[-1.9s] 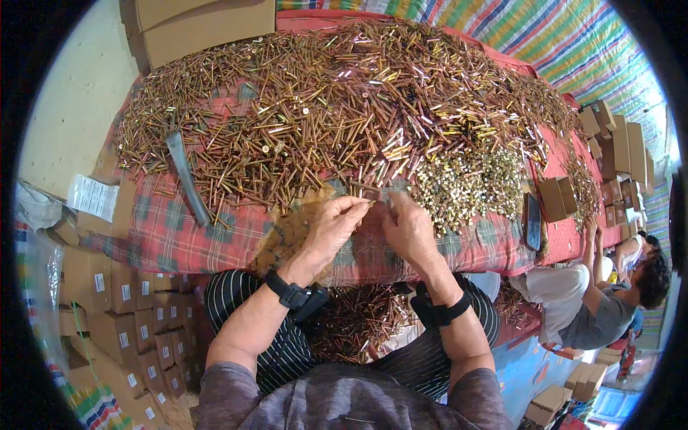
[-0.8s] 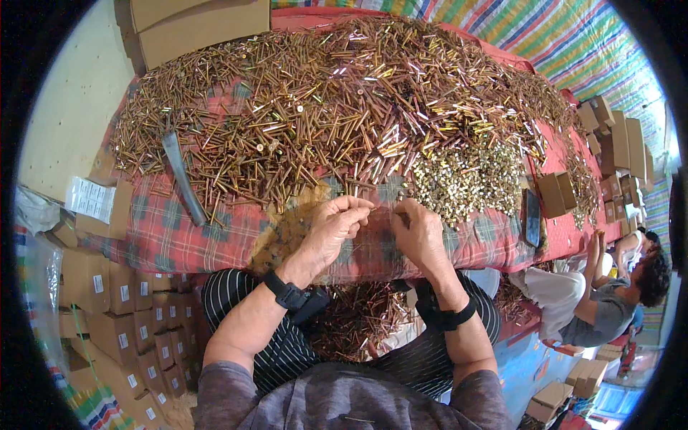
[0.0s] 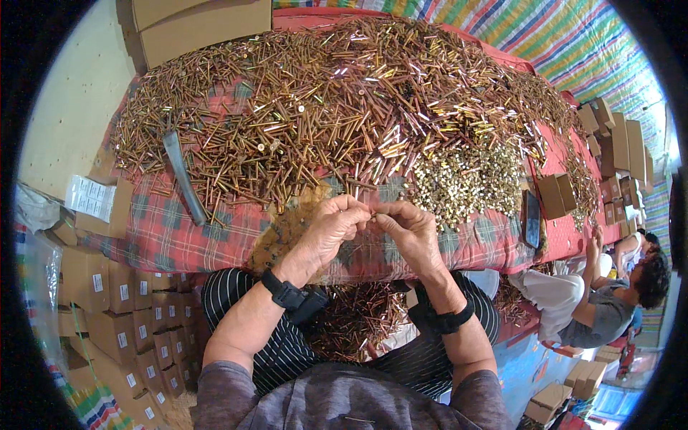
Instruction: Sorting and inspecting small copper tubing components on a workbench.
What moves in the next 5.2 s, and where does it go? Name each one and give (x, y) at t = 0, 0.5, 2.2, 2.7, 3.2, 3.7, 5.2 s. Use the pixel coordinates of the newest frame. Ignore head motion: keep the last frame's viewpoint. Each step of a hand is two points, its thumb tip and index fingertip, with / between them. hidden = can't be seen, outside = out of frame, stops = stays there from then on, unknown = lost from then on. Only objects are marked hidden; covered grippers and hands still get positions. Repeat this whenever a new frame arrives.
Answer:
copper-colored tube sleeve: hidden hidden (381, 204) (378, 208) (379, 206) (375, 211) (373, 217)
right hand: (378, 218)/(378, 215) (380, 211)/(382, 218) (399, 221)/(393, 208) (398, 220)/(390, 203) (393, 202)/(407, 184) (384, 208)/(391, 200) (376, 214)/(376, 215)

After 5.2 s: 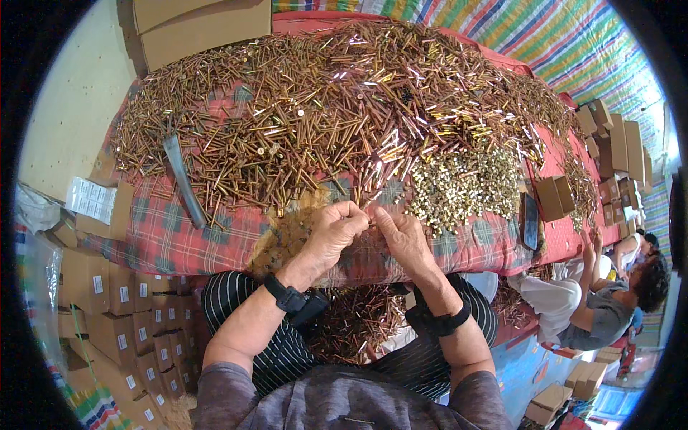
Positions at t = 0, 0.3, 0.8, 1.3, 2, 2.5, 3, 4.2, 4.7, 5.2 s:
copper-colored tube sleeve: hidden hidden hidden hidden (375, 211) (383, 208) (379, 212) (374, 214) (369, 218) (360, 218)
left hand: (365, 220)/(363, 221) (364, 219)/(364, 222) (368, 225)/(367, 226) (362, 231)/(362, 222) (355, 225)/(352, 215) (365, 212)/(364, 202) (360, 212)/(371, 207) (366, 215)/(370, 215) (362, 212)/(366, 217) (357, 211)/(360, 215)
right hand: (374, 217)/(374, 218) (372, 216)/(374, 221) (370, 217)/(372, 223) (379, 201)/(390, 207) (387, 219)/(390, 212) (401, 216)/(400, 209) (401, 216)/(396, 210) (404, 225)/(402, 217) (378, 219)/(375, 218) (388, 212)/(386, 210)

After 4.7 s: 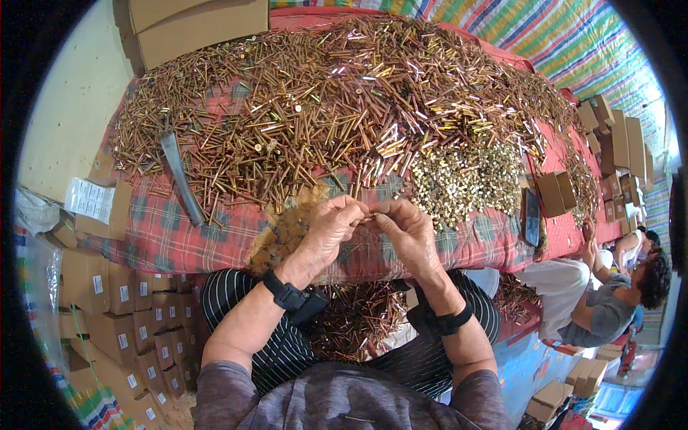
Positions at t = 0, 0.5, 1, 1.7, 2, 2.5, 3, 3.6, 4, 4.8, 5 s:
copper-colored tube sleeve: hidden hidden hidden hidden hidden hidden hidden (382, 201) (369, 210) stops
long brass screw: hidden hidden hidden hidden hidden hidden hidden (356, 203) (340, 190) (347, 198) (346, 205)
left hand: (361, 208)/(365, 213) (357, 207)/(360, 211) (358, 209)/(360, 211) (360, 215)/(362, 217) (372, 242)/(374, 241) (359, 228)/(357, 221) (363, 207)/(361, 197) (362, 205)/(365, 204) (347, 190)/(340, 175) (356, 198)/(348, 191) (361, 205)/(355, 200)
right hand: (378, 215)/(375, 214) (388, 208)/(386, 206) (377, 219)/(375, 212) (379, 213)/(380, 219) (375, 214)/(384, 222) (379, 192)/(372, 173) (394, 205)/(394, 195) (406, 194)/(406, 185) (380, 212)/(378, 202) (388, 211)/(382, 203) (387, 211)/(382, 202)

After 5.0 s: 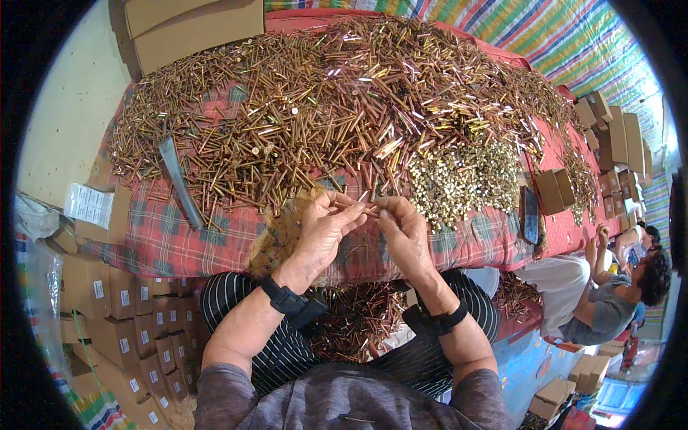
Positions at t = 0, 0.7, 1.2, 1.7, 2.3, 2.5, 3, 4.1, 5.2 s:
copper-colored tube sleeve: (370, 212) (370, 215) (363, 212) (366, 210) (367, 217) (368, 216) (366, 259) hidden hidden
copper-colored tube sleeve: hidden hidden hidden hidden hidden hidden hidden (396, 199) (373, 203)
left hand: (358, 206)/(353, 201) (366, 219)/(372, 215) (364, 211)/(367, 210) (361, 211)/(366, 212) (363, 217)/(362, 217) (366, 221)/(365, 220) (374, 246)/(371, 242) (352, 205)/(349, 203) (345, 203)/(343, 201)
right hand: (384, 212)/(379, 202) (404, 208)/(407, 202) (406, 211)/(407, 204) (387, 208)/(387, 204) (376, 217)/(375, 217) (375, 218)/(376, 219) (385, 209)/(395, 215) (390, 204)/(398, 189) (387, 213)/(388, 205)

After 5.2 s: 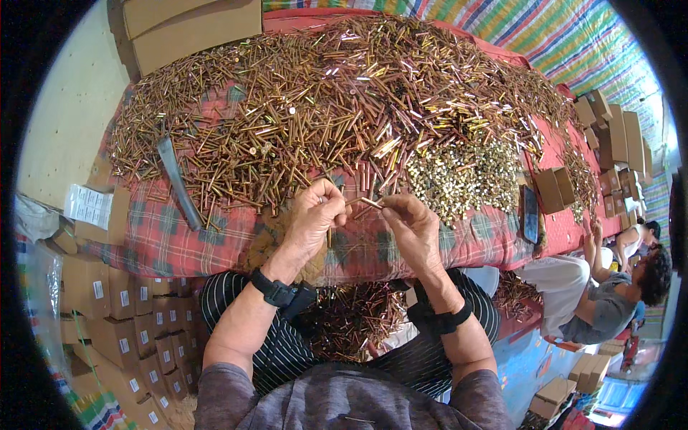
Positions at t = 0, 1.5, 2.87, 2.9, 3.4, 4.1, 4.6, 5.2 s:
long brass screw: (350, 201) (356, 216) hidden hidden hidden hidden hidden hidden
copper-colored tube sleeve: (371, 202) (366, 213) (375, 222) (376, 219) (375, 207) (374, 209) (372, 215) hidden
left hand: (343, 203)/(341, 200) (353, 213)/(354, 214) (352, 202)/(362, 198) (355, 204)/(365, 201) (363, 208)/(373, 208) (363, 213)/(366, 211) (365, 216)/(365, 214) (369, 223)/(369, 220)
right hand: (385, 212)/(386, 204) (379, 213)/(374, 213) (374, 230)/(380, 233) (375, 228)/(379, 230) (386, 216)/(381, 209) (387, 213)/(382, 207) (380, 218)/(377, 209) (376, 218)/(381, 219)

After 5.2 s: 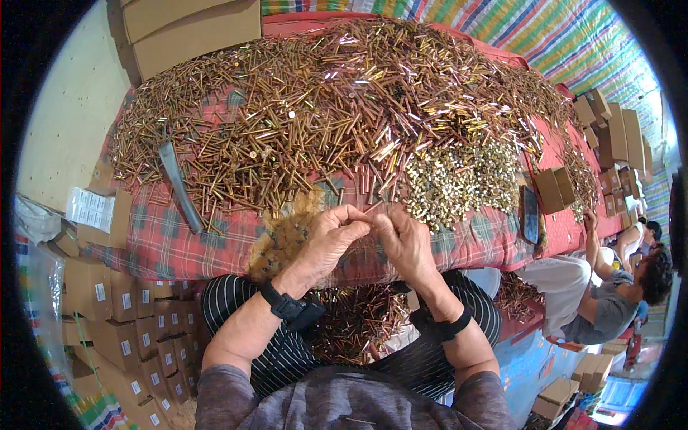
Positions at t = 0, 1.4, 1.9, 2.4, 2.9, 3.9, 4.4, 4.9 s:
long brass screw: hidden (351, 211) (355, 204) (367, 208) (362, 205) (369, 209) (360, 208) (360, 209)
left hand: (369, 226)/(369, 223) (350, 209)/(350, 206) (352, 204)/(356, 199) (361, 212)/(366, 206) (354, 206)/(359, 200) (362, 212)/(369, 210) (355, 209)/(359, 206) (356, 209)/(359, 207)
right hand: (377, 221)/(381, 221) (398, 200)/(403, 196) (402, 207)/(405, 201) (385, 204)/(390, 191) (394, 200)/(396, 186) (385, 208)/(386, 204) (401, 199)/(405, 195) (402, 192)/(405, 189)

